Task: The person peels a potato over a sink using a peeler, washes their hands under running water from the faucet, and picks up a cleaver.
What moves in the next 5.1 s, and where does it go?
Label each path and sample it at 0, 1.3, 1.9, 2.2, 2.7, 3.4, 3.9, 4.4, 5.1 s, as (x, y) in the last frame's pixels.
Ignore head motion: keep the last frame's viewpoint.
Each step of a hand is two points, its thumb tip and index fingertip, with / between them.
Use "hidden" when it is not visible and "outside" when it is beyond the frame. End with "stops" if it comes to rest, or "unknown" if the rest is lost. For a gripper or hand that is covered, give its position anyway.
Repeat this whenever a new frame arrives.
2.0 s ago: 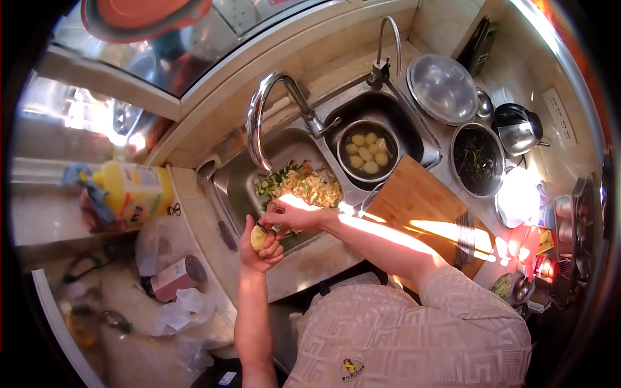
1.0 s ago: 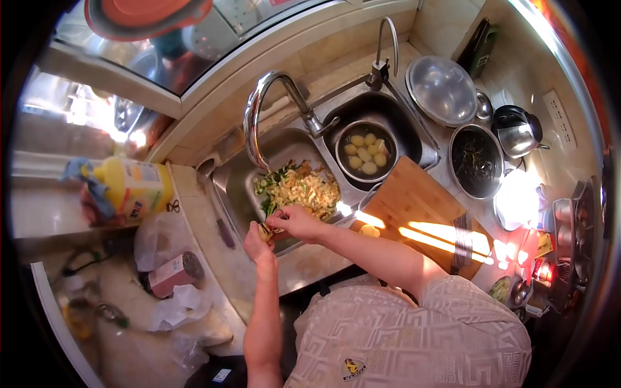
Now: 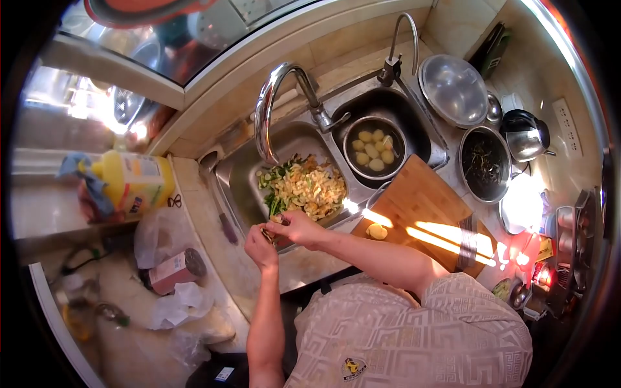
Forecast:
small yellow potato: (266, 234) (254, 233) (263, 228) (258, 226) (260, 230) (252, 229) (260, 229) (282, 227) hidden
small metal vegetable peeler: (273, 230) (275, 222) (278, 217) (279, 215) (278, 215) (274, 217) (274, 216) (308, 200) (350, 181)
left hand: (258, 226)/(266, 226) (234, 226)/(250, 229) (252, 212)/(268, 220) (242, 210)/(265, 219) (245, 210)/(270, 223) (236, 214)/(256, 221) (253, 211)/(267, 223) (271, 206)/(288, 220) (316, 206)/(315, 201)
right hand: (269, 225)/(271, 231) (276, 209)/(272, 216) (272, 211)/(274, 217) (273, 204)/(272, 208) (271, 206)/(270, 212) (268, 207)/(267, 213) (272, 205)/(272, 209) (299, 195)/(300, 195) (345, 182)/(353, 183)

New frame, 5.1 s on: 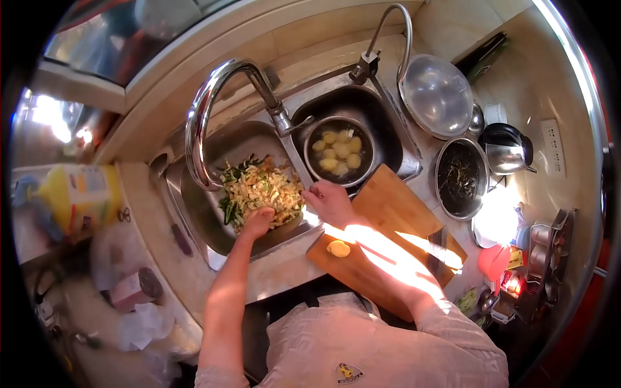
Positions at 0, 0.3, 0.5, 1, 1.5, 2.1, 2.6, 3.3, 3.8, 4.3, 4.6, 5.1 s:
small yellow potato: hidden hidden (276, 210) (245, 217) (240, 239) (229, 240) (226, 227) (225, 236) (221, 237) (223, 239) (215, 242) (225, 229)
small metal vegetable peeler: (310, 195) (316, 197) (318, 198) (287, 207) (256, 228) (244, 237) (243, 230) (242, 236) (243, 231) (237, 238) (250, 223) (237, 235)
left hand: (273, 213)/(273, 207) (260, 217)/(255, 206) (265, 216)/(262, 216) (233, 211)/(246, 204) (223, 231)/(238, 232) (221, 227)/(237, 229) (210, 217)/(225, 218) (215, 225)/(227, 229) (213, 223)/(226, 229) (218, 226)/(227, 233) (213, 230)/(223, 234) (214, 223)/(224, 225)
right hand: (305, 196)/(314, 197) (311, 198)/(321, 200) (312, 198)/(318, 197) (274, 211)/(276, 212) (244, 222)/(253, 225) (236, 233)/(246, 235) (232, 240)/(234, 223) (235, 225)/(240, 227) (236, 217)/(244, 224) (231, 235)/(241, 237) (242, 214)/(244, 221) (227, 241)/(230, 225)

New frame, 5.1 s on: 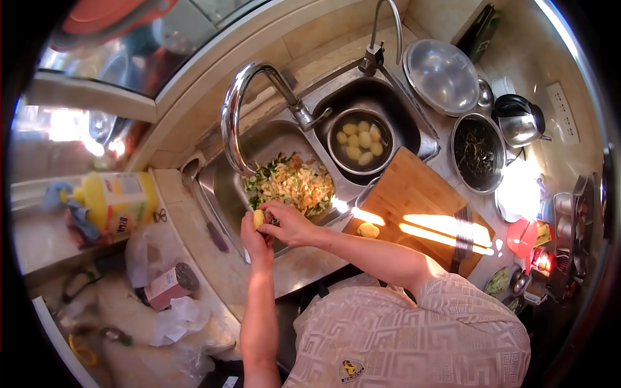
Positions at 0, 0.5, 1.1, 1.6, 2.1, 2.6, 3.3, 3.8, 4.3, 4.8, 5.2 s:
small yellow potato: (258, 219) (260, 222) (260, 223) (262, 231) (258, 229) (259, 223) (254, 229) (257, 224) (258, 227) (259, 234) (255, 235)
small metal vegetable peeler: (270, 221) (273, 223) (271, 224) (270, 225) (268, 225) (270, 227) (280, 213) (270, 224) (267, 227) (273, 216) (271, 222)
left hand: (247, 214)/(257, 215) (247, 216)/(263, 218) (249, 215)/(267, 222) (250, 216)/(267, 223) (246, 216)/(266, 224) (249, 215)/(267, 220) (246, 214)/(261, 219) (241, 212)/(261, 216) (246, 210)/(265, 221) (242, 214)/(264, 215) (232, 219)/(261, 230)
right hand: (261, 227)/(262, 213) (267, 227)/(265, 214) (264, 226)/(274, 222) (265, 220)/(276, 221) (264, 219)/(274, 223) (263, 225)/(273, 224) (268, 208)/(272, 211) (266, 216)/(269, 215) (264, 222)/(264, 216) (263, 212)/(269, 214) (262, 212)/(271, 218)

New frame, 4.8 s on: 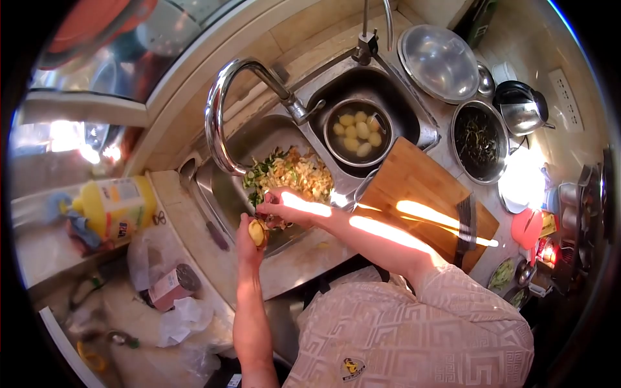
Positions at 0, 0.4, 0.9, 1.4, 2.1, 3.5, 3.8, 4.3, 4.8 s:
small metal vegetable peeler: (269, 213) (267, 220) (265, 221) (284, 203) (274, 217) (267, 225) (262, 226) (265, 228) (262, 235)
left hand: (238, 213)/(261, 213) (229, 219)/(258, 228) (236, 220)/(263, 219) (229, 223)/(248, 216) (240, 224)/(255, 222) (247, 225)/(259, 218) (241, 226)/(253, 214) (246, 224)/(255, 216) (242, 228)/(244, 214)
right hand: (259, 211)/(265, 212) (258, 211)/(267, 216) (258, 211)/(265, 219) (278, 192)/(284, 189) (266, 207)/(274, 215) (261, 218)/(269, 223) (261, 214)/(269, 220) (263, 221)/(272, 226) (258, 231)/(269, 235)

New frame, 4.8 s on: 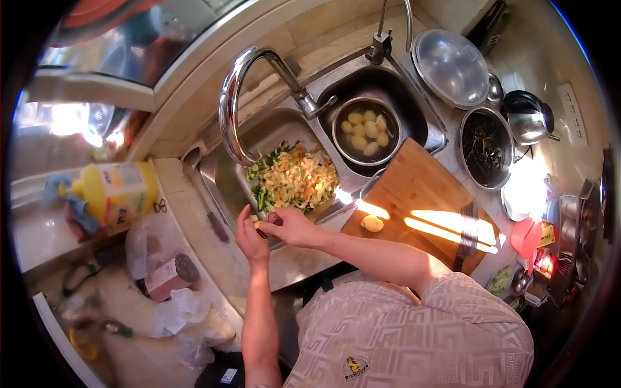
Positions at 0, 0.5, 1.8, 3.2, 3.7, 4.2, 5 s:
small yellow potato: (256, 224) (260, 231) (256, 231) (298, 189) (364, 132) hidden hidden
small yellow potato: hidden hidden hidden hidden hidden (307, 182) (271, 210)
small metal vegetable peeler: (266, 228) (271, 228) (265, 229) (312, 194) (342, 176) (342, 179) (282, 198)
left hand: (245, 220)/(248, 207) (249, 220)/(257, 211) (244, 219)/(253, 223) (286, 184)/(290, 181) (288, 178)/(286, 171) (313, 183)/(306, 181) (253, 201)/(276, 201)
right hand: (262, 224)/(273, 229) (265, 232)/(267, 228) (258, 225)/(267, 230) (310, 195)/(314, 194) (336, 177)/(343, 178) (333, 177)/(337, 182) (277, 197)/(287, 202)

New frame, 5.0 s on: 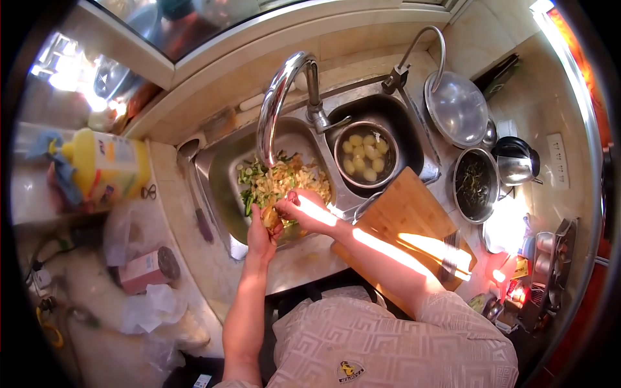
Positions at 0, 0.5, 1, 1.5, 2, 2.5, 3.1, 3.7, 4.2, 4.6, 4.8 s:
small yellow potato: (270, 216) (264, 217) (260, 211) (255, 209) (257, 209) (258, 214) (257, 225) (248, 227) (254, 225) stops
small metal vegetable peeler: (286, 206) (277, 209) (273, 212) (271, 212) (271, 213) (270, 217) (271, 217) (280, 209) (275, 217) (275, 217) (269, 220)
left hand: (253, 204)/(276, 208) (249, 205)/(269, 210) (244, 197)/(263, 202) (242, 198)/(258, 199) (246, 197)/(263, 196) (240, 201)/(264, 206) (250, 208)/(267, 216) (238, 212)/(255, 218) (248, 214)/(259, 221) (243, 212)/(256, 219) (233, 209)/(245, 211)
right hand: (281, 204)/(289, 210) (270, 209)/(278, 212) (267, 213)/(268, 207) (265, 218)/(260, 203) (265, 221)/(260, 201) (266, 217)/(259, 203) (268, 214)/(270, 216) (277, 197)/(281, 208) (270, 204)/(277, 212) (270, 204)/(276, 214) (266, 205)/(270, 212)

